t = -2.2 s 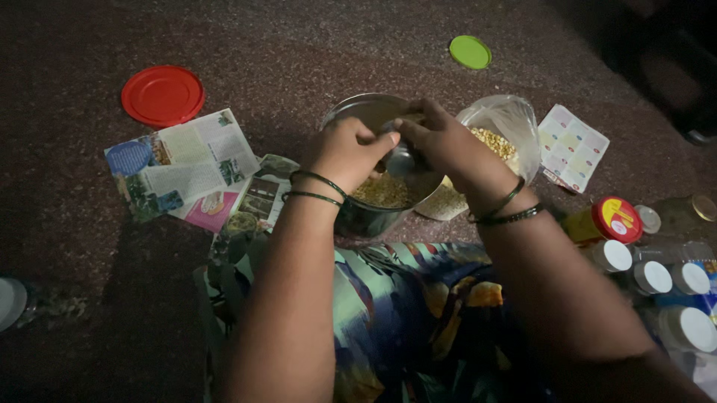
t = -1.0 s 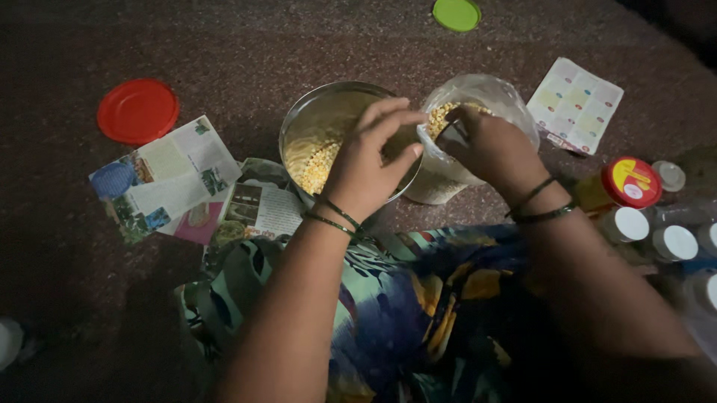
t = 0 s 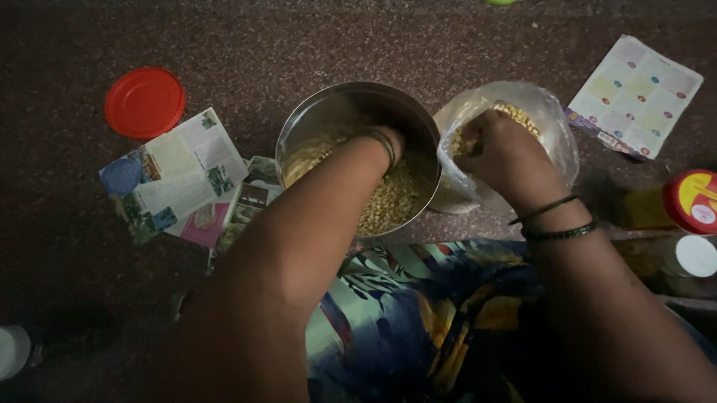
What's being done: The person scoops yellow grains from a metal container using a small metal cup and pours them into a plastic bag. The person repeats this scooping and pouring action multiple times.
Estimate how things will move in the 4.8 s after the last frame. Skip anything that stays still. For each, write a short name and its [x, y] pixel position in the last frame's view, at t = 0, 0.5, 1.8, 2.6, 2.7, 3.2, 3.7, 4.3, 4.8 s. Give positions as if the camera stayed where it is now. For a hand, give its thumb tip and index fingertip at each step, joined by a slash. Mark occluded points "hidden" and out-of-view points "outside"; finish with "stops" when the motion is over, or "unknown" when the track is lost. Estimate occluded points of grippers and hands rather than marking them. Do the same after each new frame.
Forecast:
small metal cup: [467, 143] [467, 138] [496, 154] [377, 169] [371, 174] [384, 171] [382, 168] [528, 162] [488, 160]
left hand: [389, 165]/[391, 163] [388, 171]/[389, 170] [372, 151]/[382, 149] [333, 139]/[335, 140] [331, 135]/[332, 136] [341, 137]/[334, 145] [340, 140]/[336, 139] [451, 204]/[453, 174] [481, 239]/[472, 178]
right hand: [461, 161]/[473, 137] [450, 153]/[463, 120] [489, 179]/[506, 109] [388, 186]/[376, 109] [386, 181]/[373, 109] [386, 155]/[378, 122] [386, 139]/[374, 124] [525, 161]/[534, 116] [476, 174]/[482, 139]

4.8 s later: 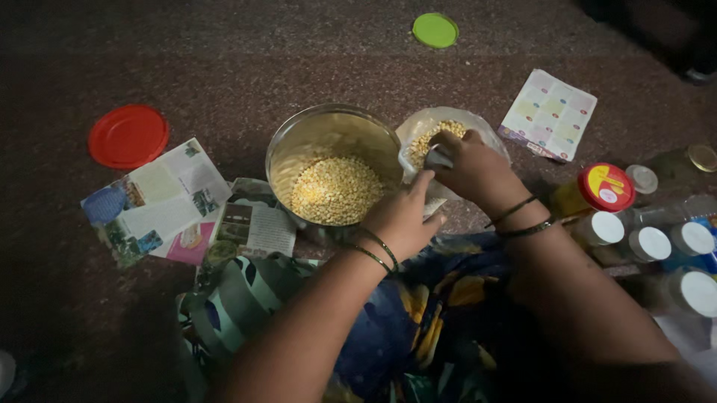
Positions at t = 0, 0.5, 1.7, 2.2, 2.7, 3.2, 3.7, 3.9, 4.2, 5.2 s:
small metal cup: [440, 158] [426, 153] [424, 143] [442, 150] [406, 146] [346, 176] [337, 182] [339, 177] [344, 166] [431, 152]
left hand: [441, 217]/[429, 170] [447, 217]/[425, 166] [430, 201]/[416, 157] [409, 183]/[398, 146] [390, 177]/[374, 132] [335, 168]/[324, 160] [328, 161]/[315, 176] [328, 158]/[316, 174] [327, 150]/[312, 150] [427, 196]/[417, 147]
right hand: [432, 169]/[434, 142] [421, 163]/[427, 144] [412, 159]/[429, 126] [429, 164]/[444, 121] [398, 174]/[403, 112] [340, 160]/[351, 125] [336, 150]/[339, 139] [338, 145]/[337, 141] [340, 139]/[337, 137] [420, 162]/[430, 142]

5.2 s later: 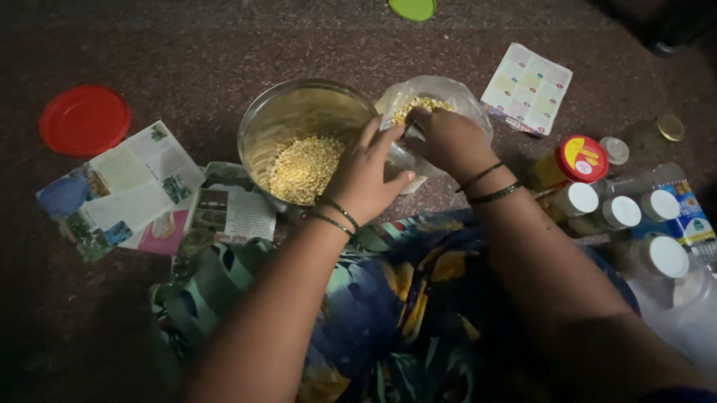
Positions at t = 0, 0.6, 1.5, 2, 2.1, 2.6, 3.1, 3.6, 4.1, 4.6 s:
small metal cup: [414, 131] [402, 127] [401, 121] [411, 121] [412, 121] [422, 133] [350, 128] [326, 157] [329, 145] [365, 125]
left hand: [411, 175]/[400, 125] [411, 172]/[392, 117] [410, 170]/[392, 113] [407, 165]/[389, 112] [408, 164]/[390, 111] [392, 160]/[383, 110] [347, 156]/[338, 111] [330, 146]/[308, 151] [323, 130]/[303, 143] [339, 118]/[332, 106]
right hand: [403, 141]/[413, 121] [393, 133]/[396, 124] [394, 132]/[402, 104] [400, 136]/[418, 103] [406, 138]/[424, 107] [415, 143]/[433, 104] [345, 146]/[358, 99] [322, 129]/[340, 107] [323, 112]/[319, 103] [366, 116]/[380, 76]

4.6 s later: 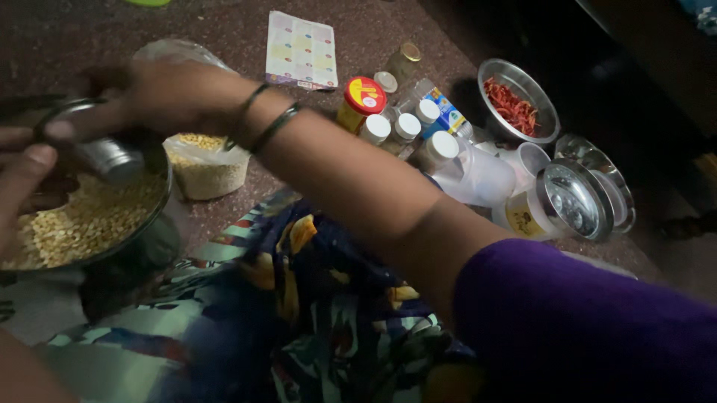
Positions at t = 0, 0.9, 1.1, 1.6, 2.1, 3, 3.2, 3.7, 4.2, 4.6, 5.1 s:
small metal cup: [99, 146] hidden hidden hidden [177, 136] [164, 132] [164, 134] [117, 138] [55, 185] [70, 203] [77, 193]
left hand: [53, 151]/[42, 139] [178, 172]/[140, 130] [171, 171]/[121, 125] [159, 167]/[116, 121] [151, 167]/[110, 123] [128, 178]/[94, 136] [119, 181]/[81, 141] [115, 193]/[70, 144] [80, 208]/[51, 202] [47, 187]/[59, 222] [40, 179]/[68, 219]
right hand: [72, 135]/[81, 81] [189, 147]/[186, 145] [173, 140]/[170, 134] [172, 122]/[174, 129] [167, 117]/[156, 113] [172, 155]/[162, 101] [165, 160]/[153, 98] [128, 168]/[91, 95] [50, 198]/[15, 128] [33, 175]/[25, 143] [45, 163]/[47, 169]

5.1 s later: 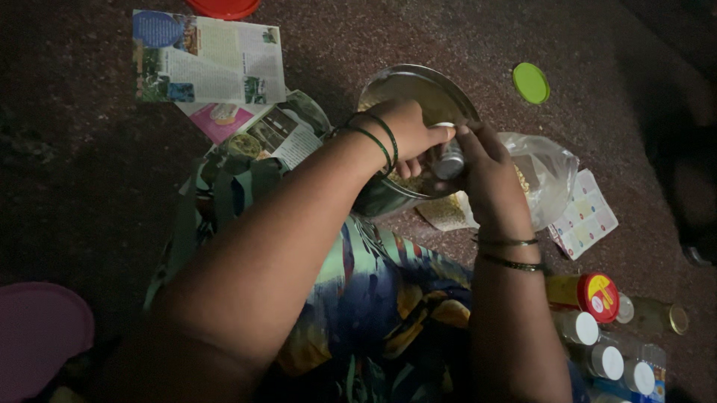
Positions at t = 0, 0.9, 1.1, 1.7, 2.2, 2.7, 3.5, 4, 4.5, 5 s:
small metal cup: [447, 152] [505, 167] hidden hidden hidden [503, 159] [534, 152] [454, 144] [447, 147] [473, 139]
left hand: [452, 132]/[420, 154] [487, 203]/[502, 165] [491, 202]/[505, 160] [496, 196]/[507, 156] [493, 198]/[506, 160] [491, 185]/[500, 143] [497, 175]/[494, 126] [457, 163]/[436, 153] [459, 137]/[426, 158] [473, 138]/[454, 132]
right hand: [466, 130]/[453, 129] [493, 174]/[505, 157] [491, 177]/[489, 168] [483, 165]/[479, 158] [490, 158]/[482, 154] [494, 162]/[515, 142] [530, 172]/[559, 125] [470, 146]/[495, 111] [470, 143]/[462, 137] [496, 143]/[492, 120]

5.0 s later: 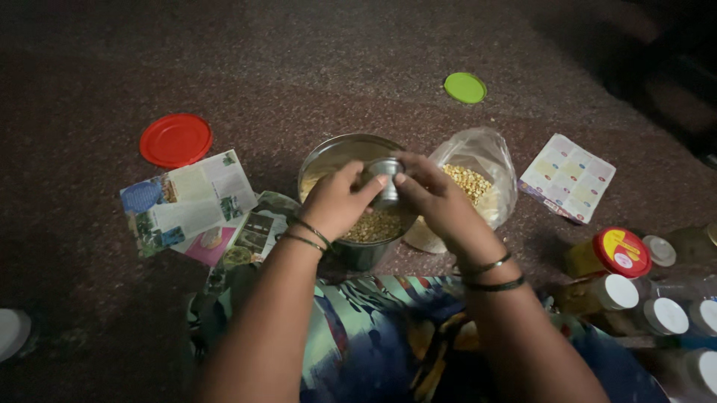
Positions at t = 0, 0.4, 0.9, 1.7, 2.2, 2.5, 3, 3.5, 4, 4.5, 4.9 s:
small metal cup: [385, 180] [468, 176] [446, 193] [440, 188] [443, 183] [444, 180] [473, 187] [437, 182] [387, 189] [379, 194] [380, 194]
left hand: [384, 181]/[372, 179] [438, 210]/[433, 152] [442, 222]/[446, 189] [442, 227]/[439, 184] [440, 226]/[437, 184] [439, 220]/[435, 178] [436, 217]/[434, 172] [415, 210]/[409, 169] [385, 205]/[377, 172] [376, 191]/[366, 182] [372, 183]/[371, 196]
right hand: [400, 179]/[393, 159] [475, 173]/[466, 149] [447, 198]/[447, 186] [433, 194]/[443, 178] [436, 192]/[442, 168] [435, 189]/[452, 158] [463, 206]/[470, 157] [431, 206]/[436, 146] [392, 194]/[401, 154] [393, 192]/[390, 172] [394, 187]/[395, 178]

